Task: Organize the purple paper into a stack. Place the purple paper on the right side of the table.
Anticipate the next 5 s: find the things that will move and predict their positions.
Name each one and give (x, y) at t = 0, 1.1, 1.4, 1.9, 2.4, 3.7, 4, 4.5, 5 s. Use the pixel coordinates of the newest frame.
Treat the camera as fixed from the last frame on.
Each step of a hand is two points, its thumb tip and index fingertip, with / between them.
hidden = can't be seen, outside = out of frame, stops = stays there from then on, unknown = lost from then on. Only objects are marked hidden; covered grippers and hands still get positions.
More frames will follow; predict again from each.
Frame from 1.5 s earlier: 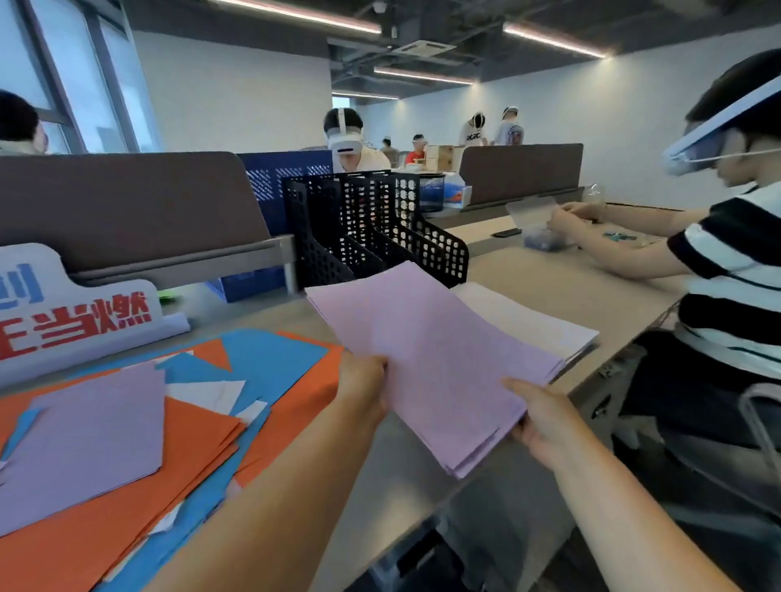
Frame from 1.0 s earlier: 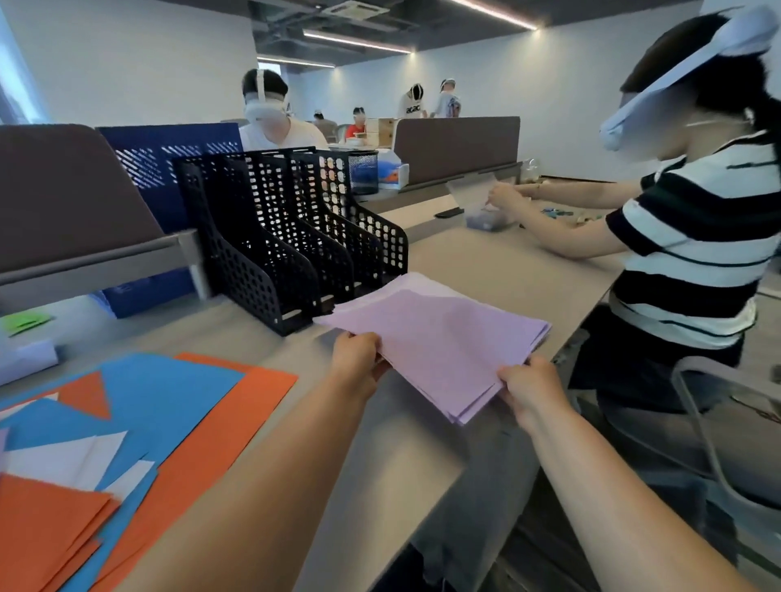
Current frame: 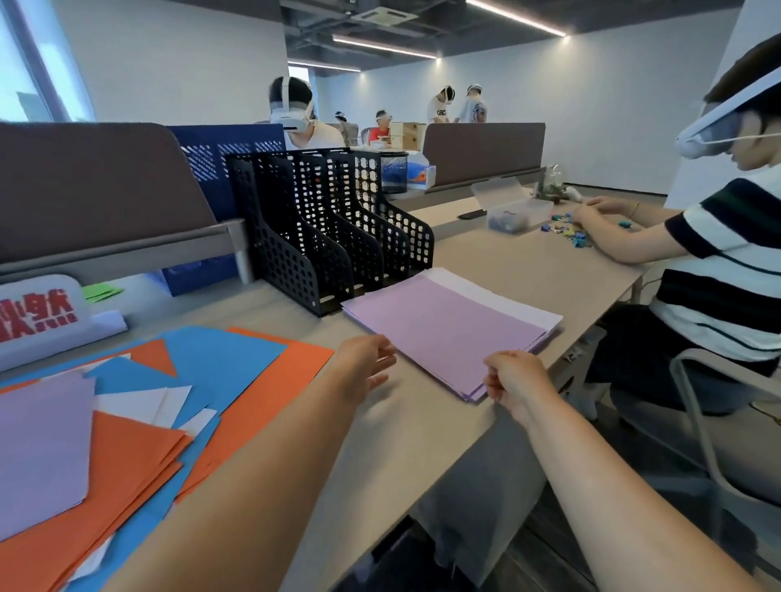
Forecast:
bunch of purple paper sheets: (39, 449) (39, 449) (39, 449) (39, 449) (39, 449) (43, 411) (12, 440) (24, 434) (47, 377)
stack of orange paper: (104, 488) (104, 488) (94, 522) (37, 562) outside outside stops
left hand: (388, 343)/(393, 343) outside outside outside outside outside outside outside outside
right hand: (488, 364)/(490, 362) outside/(38, 549) outside/(28, 530) outside outside (64, 437)/(75, 407) (42, 434)/(56, 413) (55, 444)/(39, 438) (136, 402)/(129, 389)

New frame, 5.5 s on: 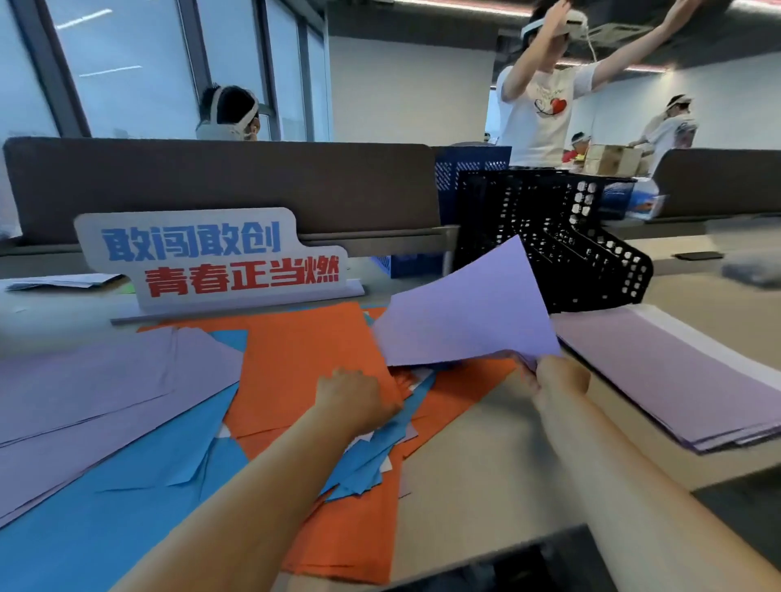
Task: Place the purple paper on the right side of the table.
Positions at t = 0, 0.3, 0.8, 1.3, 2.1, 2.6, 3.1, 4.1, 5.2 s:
bunch of purple paper sheets: (470, 311) (533, 330) (533, 362) (363, 323) (64, 385) (62, 387) (63, 383) (106, 390) (79, 399)
fanned purple paper sheets: (104, 437) (104, 437) (104, 437) (104, 437) (104, 437) (104, 437) (104, 437) (143, 404) hidden
left hand: (399, 396)/(368, 387) (487, 360)/(492, 375) (494, 369)/(499, 354) (331, 314)/(326, 317) outside outside outside (122, 440)/(86, 401) (125, 419)/(122, 408)
right hand: (535, 368)/(541, 350) (597, 398)/(599, 373) (600, 410)/(596, 402) (429, 348)/(429, 338) (176, 356)/(185, 347) (158, 357)/(162, 336) (165, 363)/(155, 356) (223, 352)/(217, 350) (189, 318)/(191, 347)

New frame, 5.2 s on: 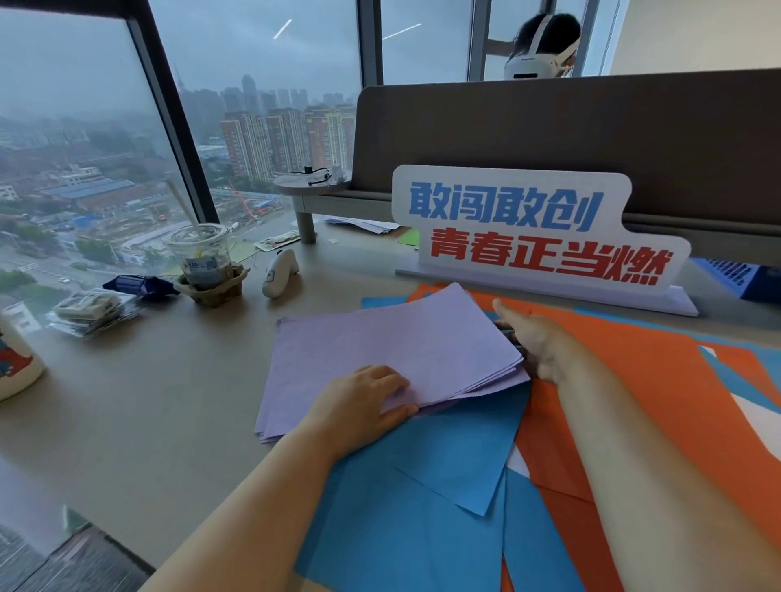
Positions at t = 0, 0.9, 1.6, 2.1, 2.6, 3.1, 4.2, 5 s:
bunch of purple paper sheets: (384, 356) (377, 351) (370, 350) (376, 349) (374, 356) (379, 353) hidden hidden
left hand: (424, 401)/(411, 377) (423, 402)/(421, 417) (429, 381)/(412, 360) (387, 407)/(402, 396) (438, 393)/(424, 356) (409, 377)/(432, 338) outside outside
right hand: (487, 301)/(478, 331) (476, 333)/(479, 337) (480, 321)/(474, 335) (493, 290)/(485, 326) (467, 323)/(470, 348) (471, 330)/(482, 340) unknown

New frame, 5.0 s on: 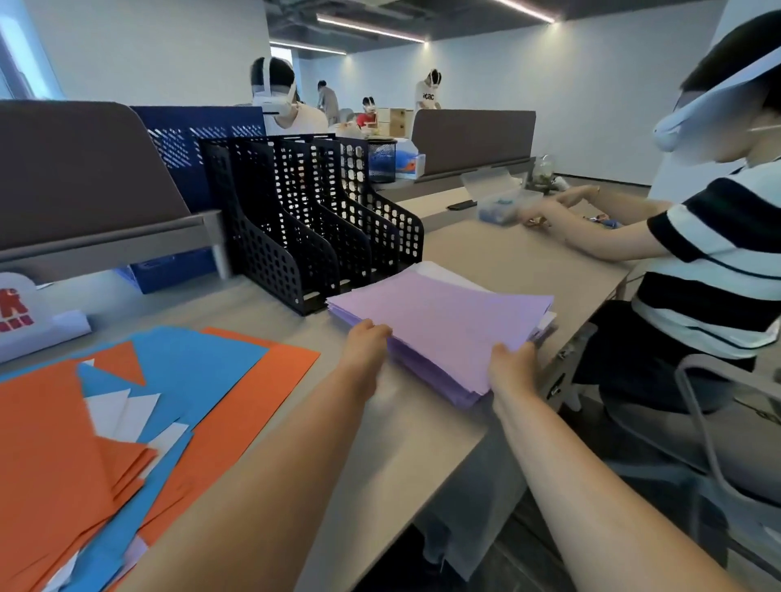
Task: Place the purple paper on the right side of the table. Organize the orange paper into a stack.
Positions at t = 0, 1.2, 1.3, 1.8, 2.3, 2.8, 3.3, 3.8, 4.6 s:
bunch of purple paper sheets: (442, 323) (330, 326) stops
stack of orange paper: (49, 470) (49, 470) (49, 470) (27, 502) (16, 497) (9, 500) outside (57, 471) (75, 457)
orange paper sheet: (43, 458) (43, 458) (43, 458) (13, 480) outside hidden hidden hidden hidden
left hand: (385, 337)/(391, 330) (30, 446)/(1, 414) outside outside outside outside outside outside outside
right hand: (502, 349)/(510, 337) (124, 418)/(113, 410) (59, 447)/(77, 418) (38, 453)/(101, 411) (37, 450)/(115, 441) (44, 461)/(104, 436) (46, 376)/(61, 434) (52, 462)/(52, 454) (76, 437)/(101, 412)

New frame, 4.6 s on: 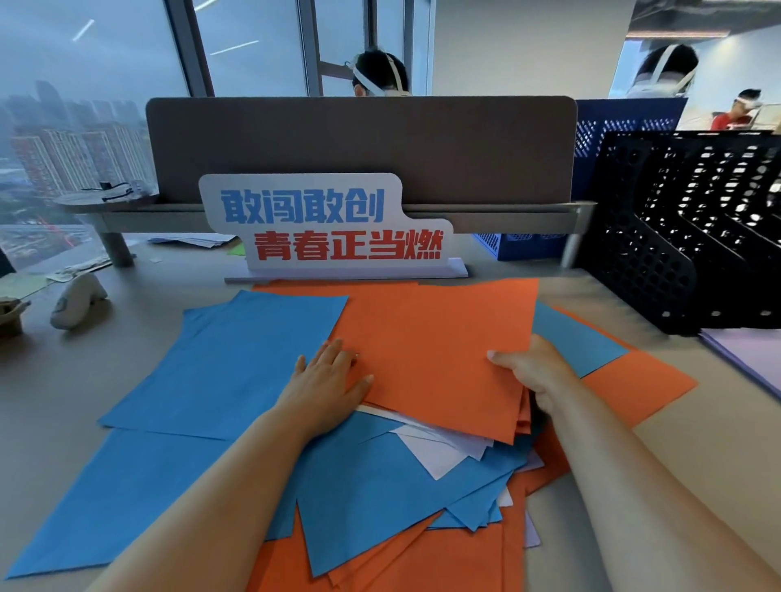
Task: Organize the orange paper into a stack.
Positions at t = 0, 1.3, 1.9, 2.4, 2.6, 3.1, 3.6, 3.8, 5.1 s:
stack of orange paper: (439, 360) (446, 356) (459, 323) (463, 304) (460, 314) (447, 315) (447, 376) (450, 377) (527, 394)
single orange paper sheet: (317, 289) (317, 289) (317, 289) (317, 289) (317, 289) (317, 289) (317, 289) (317, 289) (400, 303)
left hand: (371, 374)/(357, 352) (369, 365)/(361, 343) (380, 379)/(373, 363) (352, 296)/(359, 289) (368, 232)/(372, 213) (372, 242)/(378, 257) (409, 335)/(379, 305) (410, 324)/(377, 304) (382, 320)/(391, 317)
right hand: (487, 349)/(496, 339) (508, 348)/(514, 340) (527, 314)/(511, 314) (530, 316)/(513, 313) (509, 343)/(513, 342) (501, 335)/(499, 330) (502, 329)/(504, 335) (496, 358)/(506, 347) (583, 383)/(595, 368)

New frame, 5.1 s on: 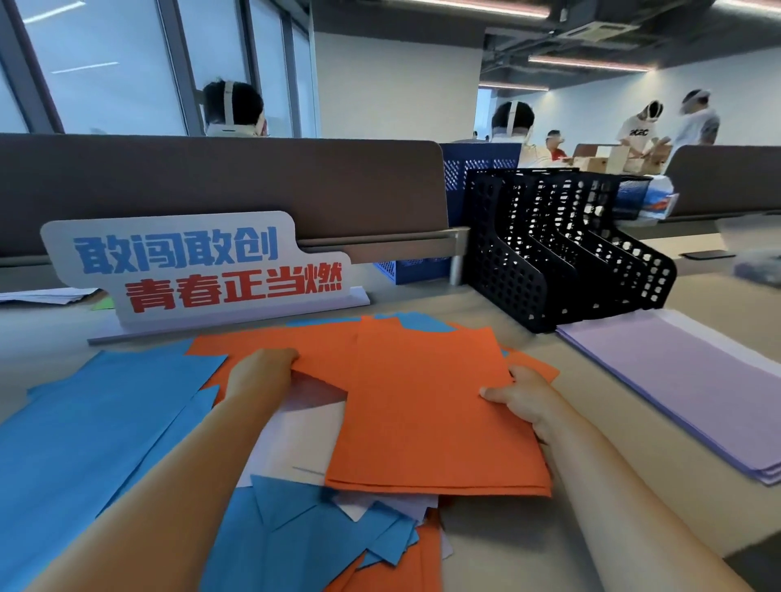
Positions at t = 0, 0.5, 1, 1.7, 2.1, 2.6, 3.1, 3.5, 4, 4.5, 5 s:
stack of orange paper: (433, 409) (475, 465) (444, 419) (439, 419) (453, 384) (419, 379) (420, 381) (412, 376) (403, 378) (403, 378) (396, 377)
single orange paper sheet: (293, 352) (479, 303) hidden hidden hidden hidden hidden hidden hidden hidden hidden
left hand: (285, 363)/(296, 357) (403, 239)/(404, 239) (395, 359)/(372, 345) (404, 394)/(377, 344) (453, 440)/(453, 362) (370, 433)/(459, 380) (401, 444)/(422, 422) (408, 454)/(429, 422) (430, 488)/(408, 434) (446, 517)/(413, 439) (414, 450)/(411, 426)
right hand: (475, 390)/(484, 374) (493, 376)/(494, 388) (499, 357)/(484, 368) (492, 394)/(487, 389) (500, 387)/(492, 371) (492, 403)/(480, 410) (436, 474)/(469, 395) (437, 462)/(473, 405) (436, 497)/(472, 406) (436, 460)/(465, 403) (476, 383)/(483, 396)

